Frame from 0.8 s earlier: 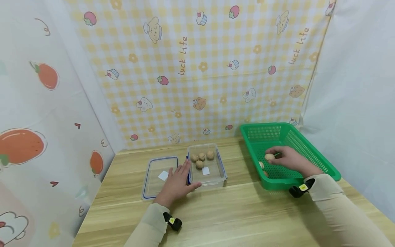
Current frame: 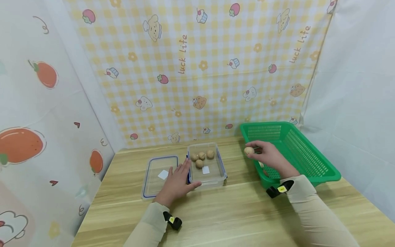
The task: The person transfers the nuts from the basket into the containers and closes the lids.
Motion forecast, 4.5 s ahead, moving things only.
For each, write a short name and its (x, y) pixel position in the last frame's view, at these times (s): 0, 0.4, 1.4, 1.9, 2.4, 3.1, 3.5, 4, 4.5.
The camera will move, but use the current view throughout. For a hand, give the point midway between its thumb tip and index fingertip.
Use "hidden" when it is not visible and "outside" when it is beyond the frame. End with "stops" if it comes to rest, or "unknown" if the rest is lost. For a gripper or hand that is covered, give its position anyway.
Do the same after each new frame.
tan walnut: (249, 151) (232, 153) (209, 159) (201, 162) (196, 168) (201, 168) stops
right hand: (245, 151) (228, 154) (205, 159) (198, 162) (194, 164) (200, 156) (229, 137) (255, 137) (261, 139)

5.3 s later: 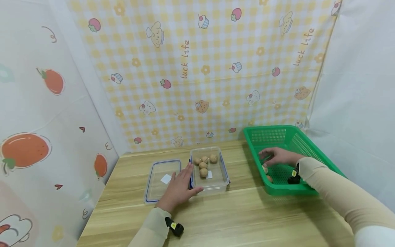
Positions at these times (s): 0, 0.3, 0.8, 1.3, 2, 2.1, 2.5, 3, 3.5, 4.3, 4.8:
pale walnut: (265, 169) (265, 169) (265, 167) (266, 156) (264, 146) (263, 146) (253, 145) (241, 149) (223, 156) (207, 168) (204, 172)
right hand: (260, 161) (261, 167) (263, 171) (263, 157) (262, 146) (261, 145) (251, 144) (238, 148) (221, 154) (204, 167) (202, 171)

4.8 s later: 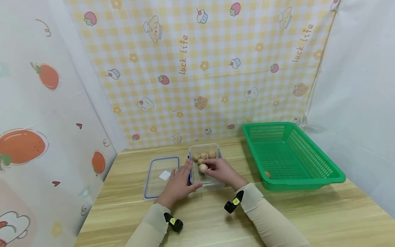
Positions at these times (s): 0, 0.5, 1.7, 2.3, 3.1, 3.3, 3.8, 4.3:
pale walnut: (203, 168) (199, 180) stops
brown walnut: (268, 174) (268, 174) (268, 174) (268, 174) (267, 172) (266, 168) (266, 155) (251, 149)
right hand: (200, 168) (200, 167) (261, 157) (263, 171) (265, 175) (263, 170) (262, 156) (247, 150)

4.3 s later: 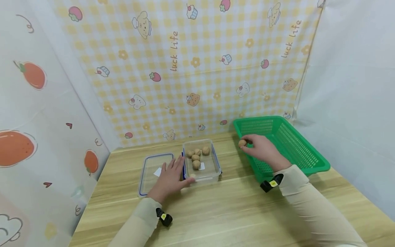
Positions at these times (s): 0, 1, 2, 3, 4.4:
brown walnut: (243, 143) (206, 157) (194, 170) stops
clear lid with blue rim: (157, 174) (157, 174) (157, 174) (157, 175) (185, 158)
right hand: (239, 145) (202, 161) (184, 151) (165, 172) (197, 149)

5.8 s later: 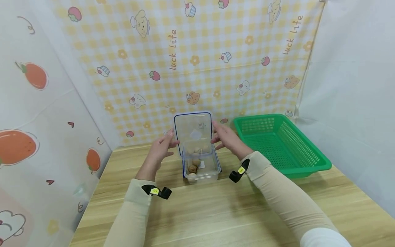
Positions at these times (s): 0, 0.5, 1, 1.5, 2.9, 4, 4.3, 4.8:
clear lid with blue rim: (194, 135) (196, 129) (198, 141) (200, 148) (200, 156) stops
left hand: (171, 131) (173, 132) (179, 147) (182, 156) (184, 170) (177, 157) (178, 158) (181, 155)
right hand: (211, 126) (211, 129) (209, 143) (209, 151) (209, 163) (217, 154) stops

